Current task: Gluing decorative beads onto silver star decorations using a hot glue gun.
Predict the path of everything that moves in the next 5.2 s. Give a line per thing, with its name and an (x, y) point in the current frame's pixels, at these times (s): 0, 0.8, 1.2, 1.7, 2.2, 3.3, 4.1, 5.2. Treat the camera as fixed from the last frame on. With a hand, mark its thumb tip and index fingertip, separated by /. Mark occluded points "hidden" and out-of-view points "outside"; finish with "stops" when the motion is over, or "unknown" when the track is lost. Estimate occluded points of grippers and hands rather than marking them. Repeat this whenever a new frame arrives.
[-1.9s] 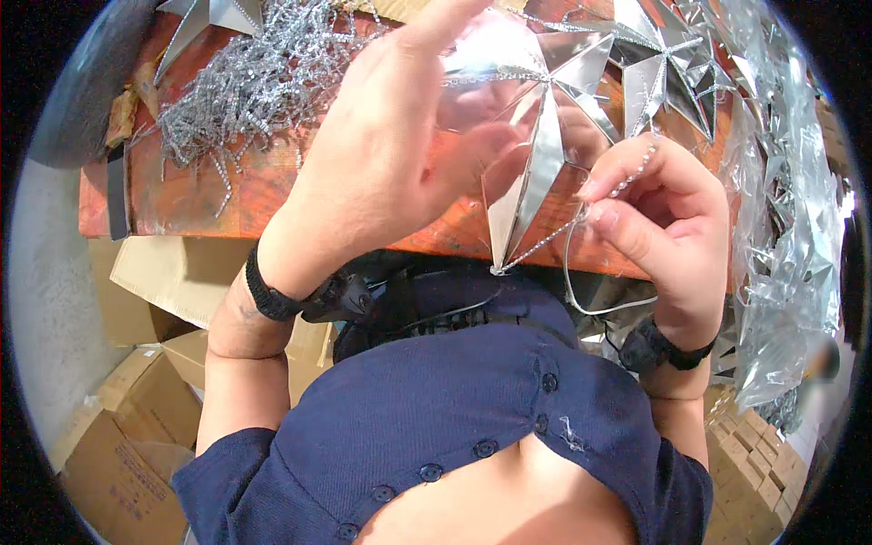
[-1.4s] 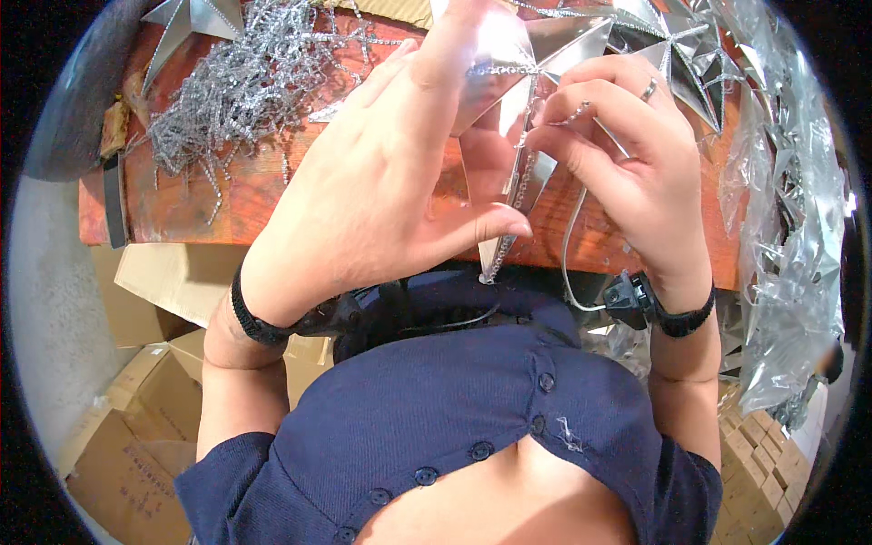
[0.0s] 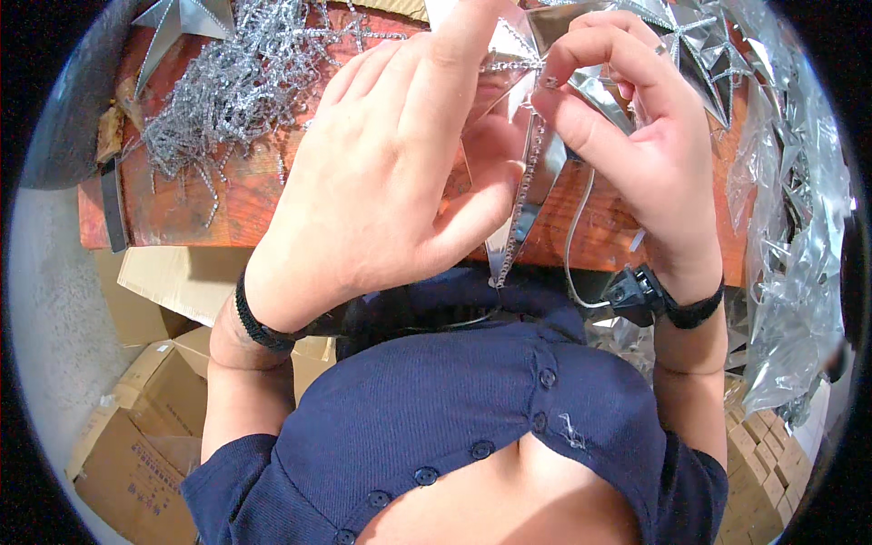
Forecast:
green hot glue gun: hidden (673, 199) (673, 199) (673, 199) (673, 199) (673, 199) (673, 199) (605, 252)
silver bead strand: (527, 177) (526, 166) (525, 164) (524, 168) (516, 167) (502, 160) (401, 66) (401, 66)
left hand: (506, 192)/outside (512, 171)/outside (509, 169)/(526, 3) (506, 169)/(526, 9) (515, 145)/outside (503, 187)/(537, 6) (281, 148)/(225, 131) (395, 153)/(391, 139)
right hand: (552, 97)/(568, 75) (564, 76)/(562, 55) (605, 116)/(598, 88) (565, 64)/(577, 36) unknown

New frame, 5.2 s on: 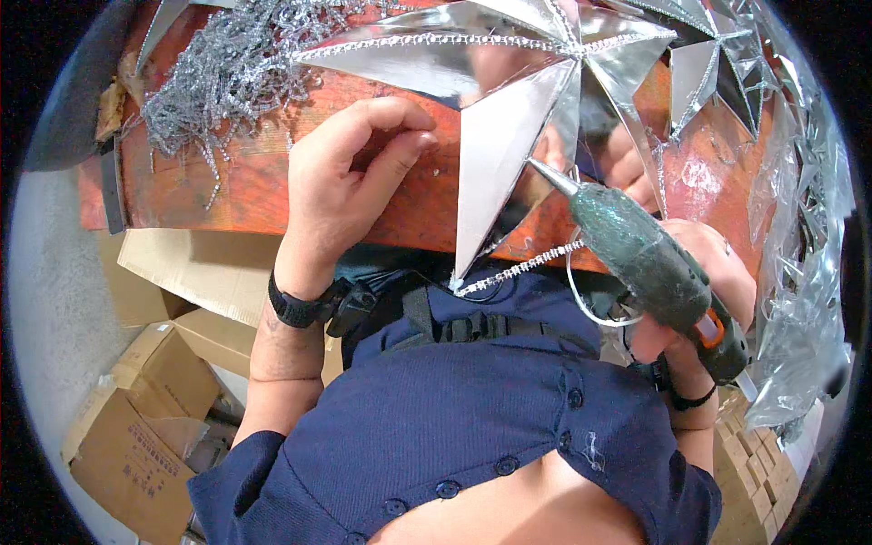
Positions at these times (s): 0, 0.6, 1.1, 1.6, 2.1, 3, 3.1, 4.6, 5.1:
large silver star: (572, 61) (572, 61) (572, 61) (572, 61) (572, 61) (572, 61) (572, 61) (580, 51) (586, 50)
green hot glue gun: (647, 266) (620, 298) (702, 197) (697, 174) (674, 210) (749, 200) (740, 203) (706, 257) (706, 257)
silver bead strand: (436, 41) (436, 41) (436, 41) (436, 41) (436, 41) (436, 41) (436, 41) (360, 60) (400, 34)
silver bead strand: (523, 266) (523, 266) (523, 266) (523, 266) (523, 266) (523, 266) (523, 266) (590, 303) (573, 235)
left hand: (419, 136)/(416, 121) (414, 127)/(406, 116) (413, 125)/(404, 112) (416, 125)/(405, 113) (417, 123)/(403, 115) (427, 201)/(408, 159) (435, 225)/(412, 177) (495, 312)/(502, 61) unknown
right hand: (631, 341)/(653, 257) (617, 371)/(648, 298) (692, 257)/(687, 213) (682, 233)/(697, 194) (631, 295)/(679, 226) (726, 229)/(741, 207) (722, 226)/(743, 210) (698, 306)/(722, 276) (670, 187)/(674, 169)

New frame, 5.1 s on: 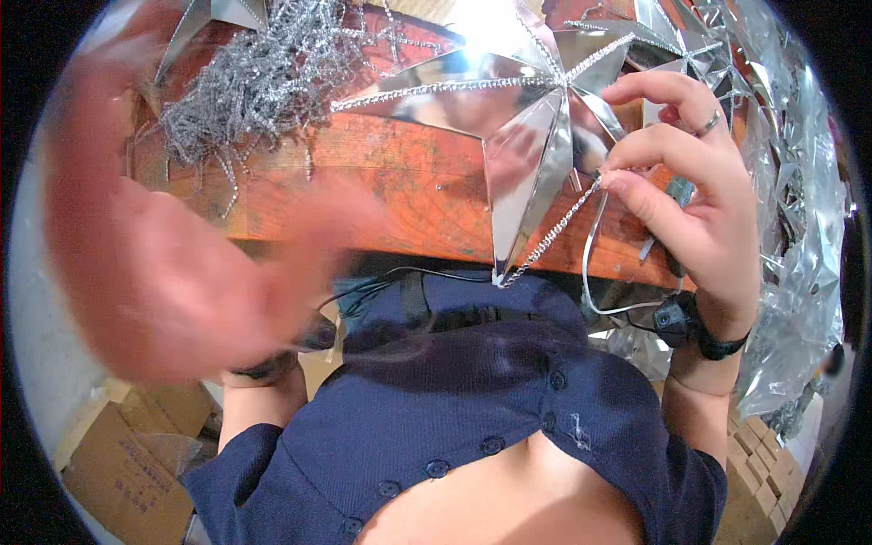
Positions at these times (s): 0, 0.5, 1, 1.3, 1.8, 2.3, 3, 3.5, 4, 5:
large silver star: (563, 84) (563, 84) (564, 83) (561, 85) (559, 88) (563, 82) (548, 65) (572, 83) stops
silver bead strand: (555, 232) (552, 220) (551, 190) (547, 190) (570, 194) (575, 198) (560, 181) (569, 180) (569, 178) (560, 174)
left hand: (313, 172)/(132, 46) (364, 152)/(363, 99) (482, 258)/(519, 60) (486, 256)/(528, 68) (488, 246)/(536, 63) (487, 238)/(540, 60) (490, 234)/(522, 54) (507, 221)/(534, 48) (510, 210)/(532, 39) (521, 201)/(535, 42)
right hand: (633, 190)/(635, 174) (619, 166)/(619, 155) (591, 131)/(589, 117) (589, 128)/(589, 113) (606, 179)/(603, 162) (639, 182)/(602, 164) (592, 138)/(580, 111) (599, 141)/(590, 109) (601, 130)/(595, 96) (596, 125)/(598, 91)

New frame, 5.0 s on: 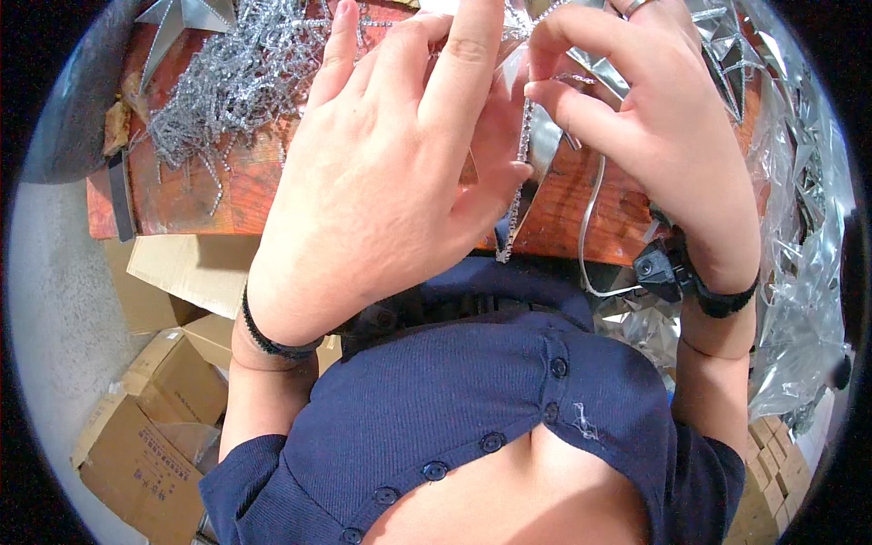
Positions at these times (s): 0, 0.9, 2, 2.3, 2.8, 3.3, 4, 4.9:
large silver star: (529, 41) (527, 40) (535, 35) (535, 36) (537, 37) (538, 33) (525, 62) (511, 103)
green hot glue gun: (665, 228) (665, 228) (665, 228) (665, 228) (665, 228) (665, 228) (665, 228) (567, 292)
silver bead strand: (523, 147) (520, 154) (542, 143) (542, 144) (541, 143) (537, 138) (496, 138) (485, 158)
left hand: (491, 180)/outside (505, 161)/outside (508, 137)/outside (510, 135)/outside (510, 130)/outside (509, 107)/outside (340, 154)/(360, 141) (459, 244)/(421, 200)
right hand: (563, 86)/(565, 47) (564, 89)/(574, 49) (571, 81)/(565, 52) (579, 73)/(563, 49) (587, 70)/(568, 44) (800, 174)/(780, 152) (678, 232)/(695, 200) (544, 365)/(563, 275)

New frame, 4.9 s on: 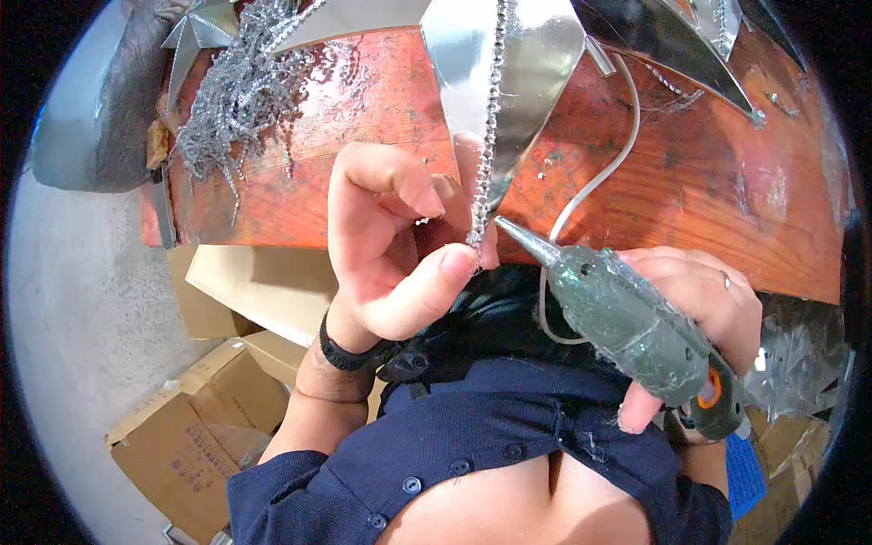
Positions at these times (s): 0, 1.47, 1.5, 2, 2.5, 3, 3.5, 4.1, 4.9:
large silver star: (507, 27) (508, 47) (508, 47) (509, 18) outside outside outside outside outside
green hot glue gun: (634, 330) (632, 301) (632, 304) (768, 319) (804, 218) (801, 215) (799, 220) (782, 204) (782, 204)
silver bead strand: (492, 116) (498, 125) (498, 125) (500, 109) (495, 73) (489, 72) (483, 43) (323, 50) (323, 50)
left hand: (470, 251)/(409, 187) (473, 252)/(412, 188) (473, 252)/(413, 188) (481, 255)/(428, 191) (463, 214)/(410, 189) (453, 189)/(412, 167) (453, 163)/(403, 144) (141, 241)/(160, 224) unknown
right hand: (599, 430)/(637, 299) (620, 415)/(648, 295) (619, 414)/(647, 296) (746, 355)/(760, 284) (784, 232)/(798, 226) (781, 231)/(793, 225) (784, 229)/(792, 225) (811, 323)/(819, 282) unknown

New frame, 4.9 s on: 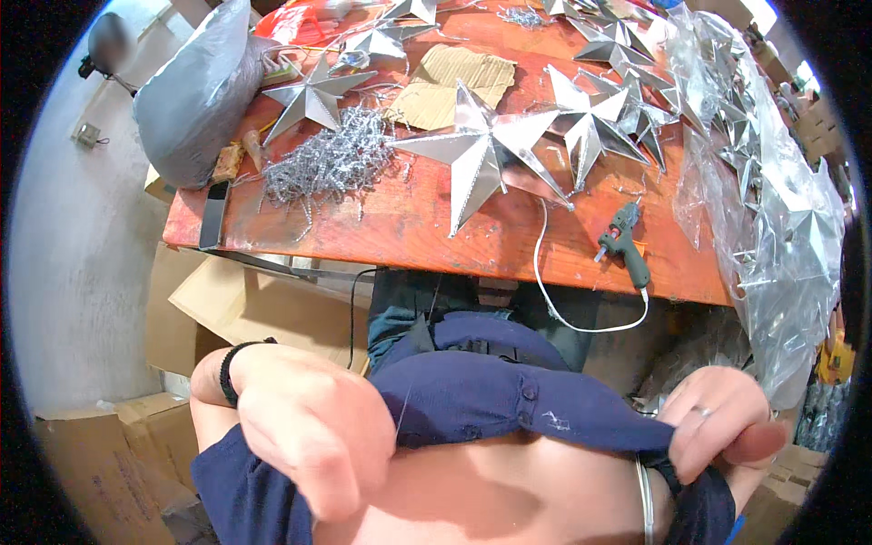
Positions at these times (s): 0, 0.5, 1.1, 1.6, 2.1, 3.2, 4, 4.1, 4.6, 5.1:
small silver star: (354, 59) (354, 59) (354, 59) (354, 59) (354, 59) (354, 59) (369, 30) (380, 1) outside outside
left hand: (294, 505)/(333, 516) (124, 514)/(149, 519) (385, 233)/(393, 243) (348, 198)/(351, 190) (384, 212)/(389, 224) (369, 209)/(363, 193) (326, 193)/(315, 182) (323, 192)/(319, 186) (320, 192)/(322, 193) (318, 193)/(321, 194)
right hand: (776, 447)/(680, 484) outside (575, 204)/(575, 194) (544, 256)/(534, 225) (628, 270)/(641, 240) (369, 47)/(392, 39) outside outside outside outside

